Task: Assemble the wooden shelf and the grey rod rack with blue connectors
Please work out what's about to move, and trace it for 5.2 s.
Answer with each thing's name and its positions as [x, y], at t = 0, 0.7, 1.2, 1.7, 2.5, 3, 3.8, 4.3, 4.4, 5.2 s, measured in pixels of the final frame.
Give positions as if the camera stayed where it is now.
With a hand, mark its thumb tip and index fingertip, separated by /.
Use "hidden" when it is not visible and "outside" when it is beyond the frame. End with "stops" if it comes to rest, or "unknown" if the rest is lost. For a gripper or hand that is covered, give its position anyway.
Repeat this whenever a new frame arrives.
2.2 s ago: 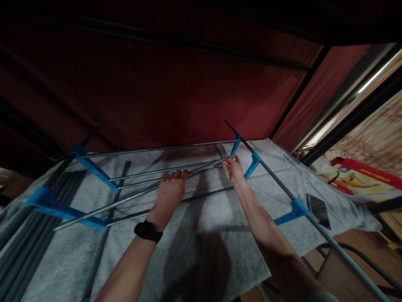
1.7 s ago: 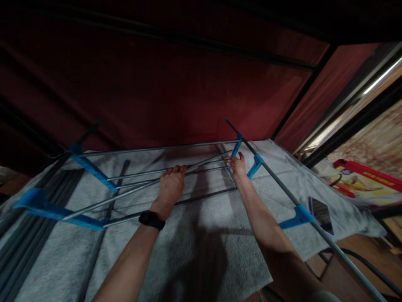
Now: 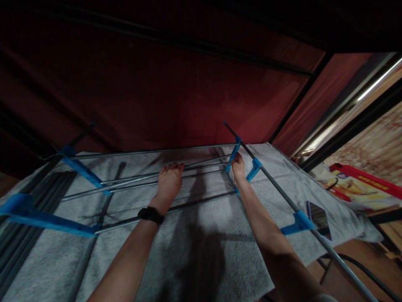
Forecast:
grey metal rod: [148, 177] [150, 169] [151, 166] [151, 165] [160, 168] [167, 169] [171, 169] [176, 165] [177, 163] [176, 161]
grey rod rack with blue connectors: [177, 207] [177, 207] [177, 207] [176, 208] [173, 208] [171, 213] [171, 213] [171, 213] [171, 213] [168, 209]
left hand: [179, 172]/[184, 168] [178, 167]/[184, 163] [180, 165]/[184, 163] [177, 166]/[184, 161] [179, 168]/[183, 163] [173, 170]/[182, 165] [170, 171]/[176, 171] [73, 167]/[77, 168] [2, 161]/[19, 162] [77, 177]/[88, 167]
right hand: [232, 160]/[234, 153] [232, 161]/[235, 152] [231, 162]/[234, 152] [231, 162]/[233, 151] [230, 159]/[232, 154] [212, 178]/[208, 163] [193, 167]/[187, 163] [193, 165]/[189, 162] [194, 164]/[189, 162] [196, 163]/[191, 159]

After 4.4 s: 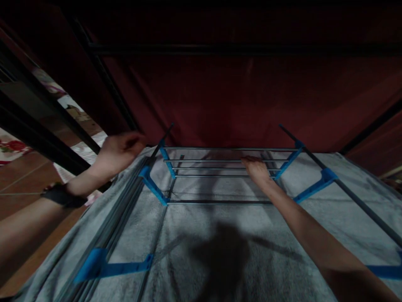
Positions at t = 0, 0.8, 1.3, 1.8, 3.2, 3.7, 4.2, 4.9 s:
grey metal rod: [229, 160] [229, 159] [229, 159] [219, 156] [224, 159] [226, 160] stops
left hand: [147, 143]/[150, 145] [167, 160]/[170, 154] [170, 157]/[170, 154] unknown
right hand: [245, 164]/[240, 161] [248, 163]/[242, 158] [244, 162]/[239, 157] [186, 159]/[180, 155] [167, 164]/[167, 161] [170, 163]/[171, 162] [169, 164]/[171, 163] [173, 165]/[172, 165]

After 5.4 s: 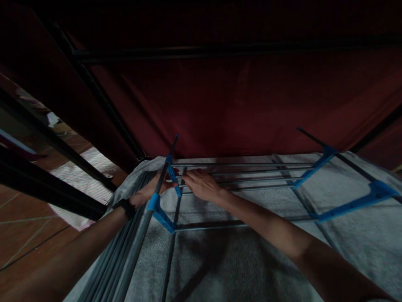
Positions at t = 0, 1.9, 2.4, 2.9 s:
left hand: [179, 184]/[179, 176] [182, 198]/[181, 193] [183, 196]/[184, 193] [183, 197]/[184, 193]
right hand: [186, 186]/[183, 183] [206, 198]/[202, 196] stops

